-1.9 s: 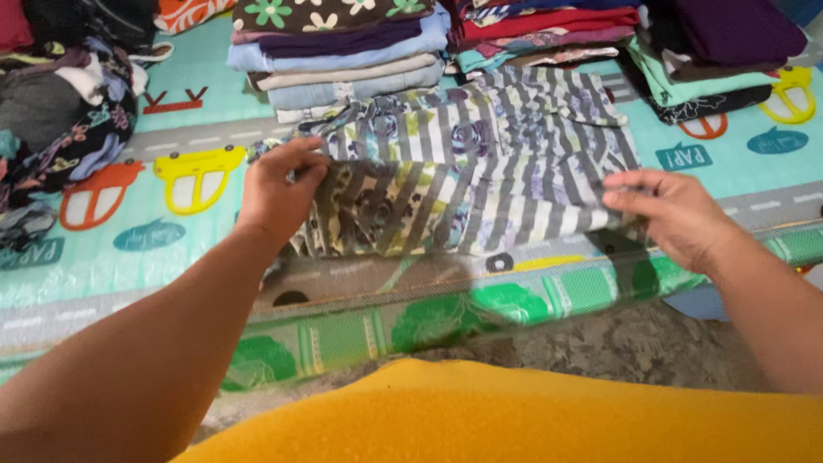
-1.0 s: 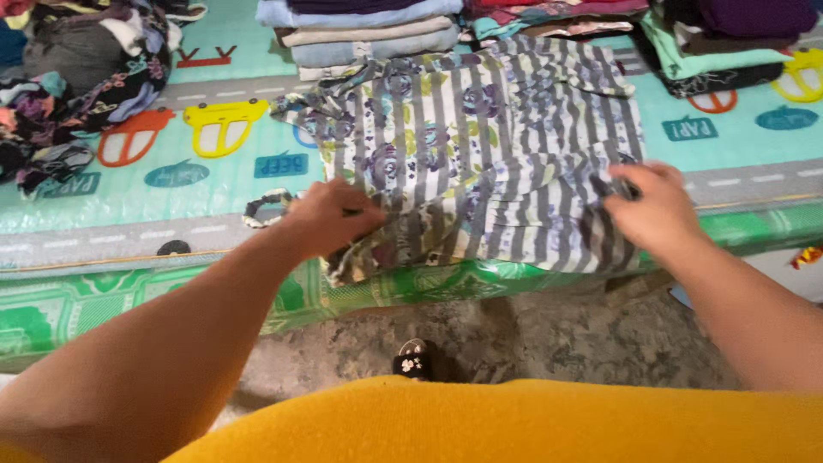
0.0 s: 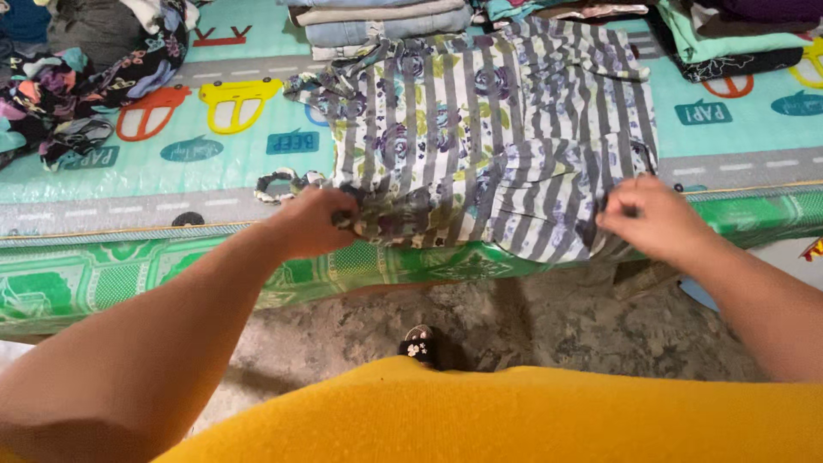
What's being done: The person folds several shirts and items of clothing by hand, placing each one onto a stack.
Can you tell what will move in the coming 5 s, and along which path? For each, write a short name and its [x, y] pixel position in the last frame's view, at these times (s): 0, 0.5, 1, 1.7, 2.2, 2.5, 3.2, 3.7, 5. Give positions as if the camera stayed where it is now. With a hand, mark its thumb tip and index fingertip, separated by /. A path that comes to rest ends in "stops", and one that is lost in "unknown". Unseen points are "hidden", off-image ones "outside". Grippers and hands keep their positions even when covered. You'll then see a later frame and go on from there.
gray-and-white striped floral romper: [489, 141] [491, 147] [493, 134] [481, 120] [488, 128] [487, 124] [482, 124] [483, 123] [472, 129]
left hand: [356, 239]/[358, 224] [356, 260]/[357, 237] [342, 219]/[345, 212] [371, 127]/[348, 92] [410, 164]/[414, 130] [411, 162]/[416, 129] [406, 163]/[413, 131] stops
right hand: [595, 227]/[605, 228] [558, 260]/[570, 221] [601, 246]/[604, 225] [592, 107]/[612, 73] [632, 172]/[661, 152] [599, 183]/[616, 204] [660, 149]/[656, 155] [560, 220]/[597, 247] [614, 145]/[608, 131]

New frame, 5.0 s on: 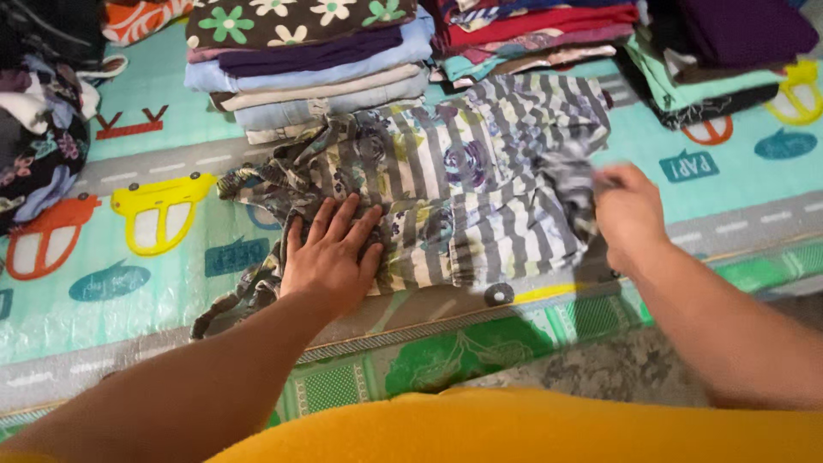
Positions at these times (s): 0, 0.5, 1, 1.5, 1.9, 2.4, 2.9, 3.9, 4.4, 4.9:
gray-and-white striped floral romper: [444, 190] [441, 187] [448, 193] [452, 209] [455, 226] [452, 245] [453, 230] [460, 263] stops
left hand: [375, 248]/[375, 207] [373, 245]/[372, 204] [380, 249]/[370, 204] [363, 303]/[365, 265] [371, 313]/[359, 275] [346, 177]/[346, 150] [309, 145]/[302, 122] [341, 260]/[317, 234] [377, 282]/[358, 236] [374, 285]/[357, 238]
right hand: [596, 190]/[587, 174] [586, 191]/[577, 179] [674, 177]/[685, 171] [598, 242]/[608, 217] [605, 240]/[618, 217] [512, 138]/[494, 115] [552, 109]/[557, 100] [568, 208]/[582, 172] [585, 195]/[591, 164] [612, 188]/[597, 162]

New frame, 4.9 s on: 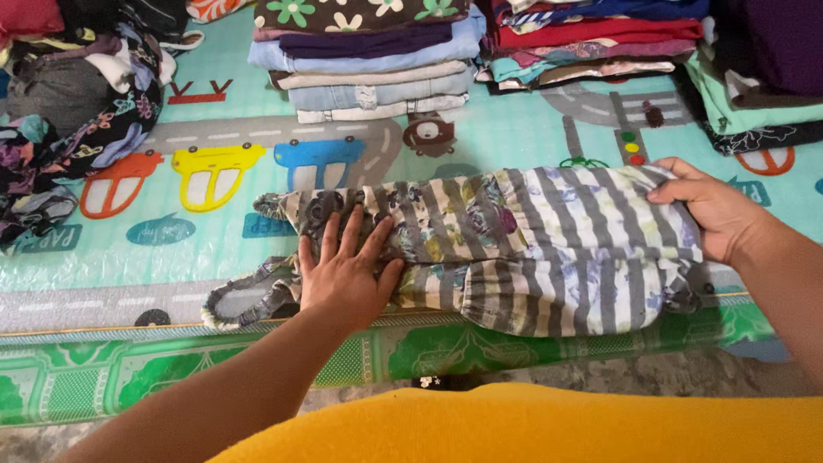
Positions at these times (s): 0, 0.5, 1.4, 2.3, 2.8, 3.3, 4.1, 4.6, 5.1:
gray-and-white striped floral romper: [482, 255] [486, 256] [477, 226] [500, 247] [491, 259] [511, 268] [492, 247] [475, 249] [470, 252]
left hand: [397, 263]/[387, 217] [395, 266]/[385, 218] [582, 193]/[577, 208] [503, 160]/[522, 178] [511, 211]/[520, 209] [613, 153]/[619, 171] [353, 258]/[332, 217] [265, 215]/[247, 168] [292, 202]/[280, 192]
right hand: [653, 199]/[641, 171] [741, 178]/[732, 173] [576, 262]/[564, 235] [622, 205]/[612, 207] [670, 204]/[671, 206] [719, 195]/[685, 186] [604, 248]/[608, 207] [596, 237]/[646, 203] [516, 241]/[542, 199]

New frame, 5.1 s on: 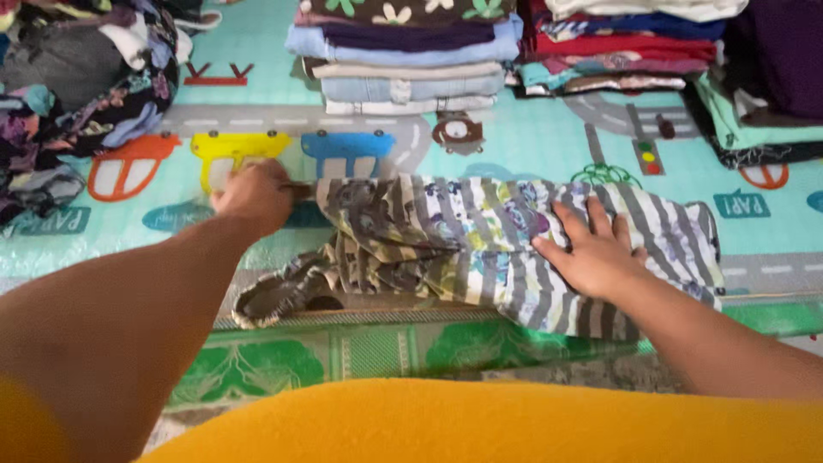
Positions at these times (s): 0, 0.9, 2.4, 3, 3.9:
gray-and-white striped floral romper: [489, 251] [486, 244] [508, 250] [507, 247] [488, 249]
left hand: [307, 192]/[293, 180] [270, 229]/[222, 178] [418, 249]/[403, 197] [385, 225]/[321, 193] [359, 180]/[337, 164]
right hand: [535, 242]/[559, 203] [540, 236]/[564, 198] [620, 240]/[701, 240] [569, 203]/[588, 176] [528, 204]/[543, 188]

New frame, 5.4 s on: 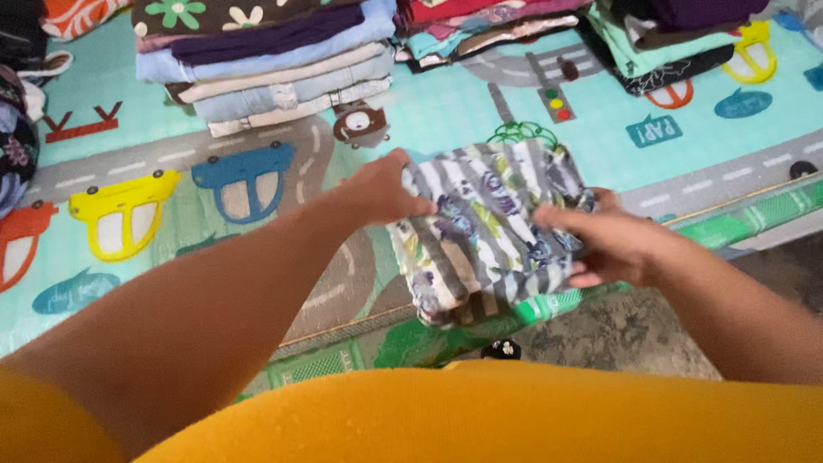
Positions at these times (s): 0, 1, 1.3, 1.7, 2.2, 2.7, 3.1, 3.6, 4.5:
gray-and-white striped floral romper: [489, 231] [489, 207] [491, 219] [551, 140] outside outside outside outside outside
left hand: [430, 213]/[404, 170] [459, 184]/[443, 121] [471, 194]/[445, 176] [525, 90]/[519, 94] outside outside outside outside [273, 70]/outside
right hand: [549, 204]/[571, 206] [554, 165]/[592, 150] [513, 187]/[514, 194] [596, 89]/[562, 104] outside outside outside outside [441, 29]/outside

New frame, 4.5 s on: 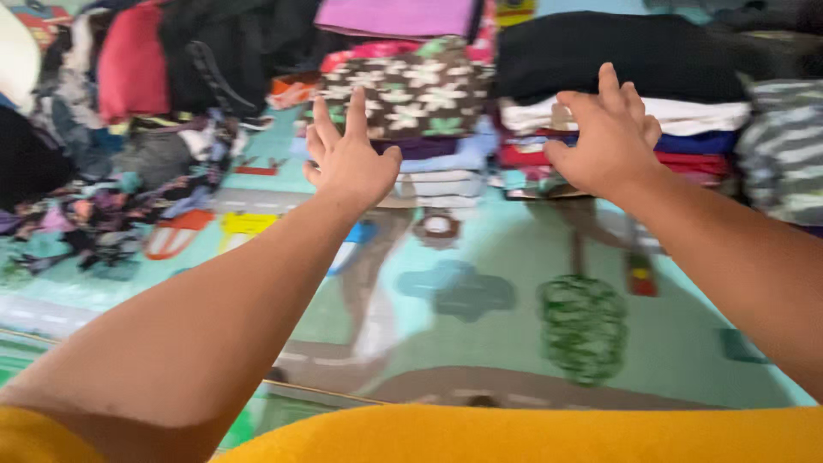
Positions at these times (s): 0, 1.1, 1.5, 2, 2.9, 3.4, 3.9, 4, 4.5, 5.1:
blue-gray garment with white print: hidden [64, 120] [64, 120] [64, 120] [38, 97] [1, 122] [122, 159] [136, 161] [164, 178] [322, 238]
left hand: [397, 156]/[357, 88] [187, 189]/[155, 143] [123, 157]/[96, 132] [160, 171]/[162, 173] [146, 144]/[145, 143] [112, 167]/[127, 181] [140, 171]/[153, 156] [156, 174]/[169, 151] [189, 121]/[202, 115] [279, 142]/[280, 125]
right hand: [549, 151]/[560, 97] [324, 155]/[328, 135] [249, 156]/[255, 139] [251, 162]/[256, 153] [199, 159]/[211, 164] [159, 134]/[153, 150] [240, 133]/[237, 139] [250, 130]/[249, 139] [293, 168]/[301, 163] [538, 205]/[538, 211]

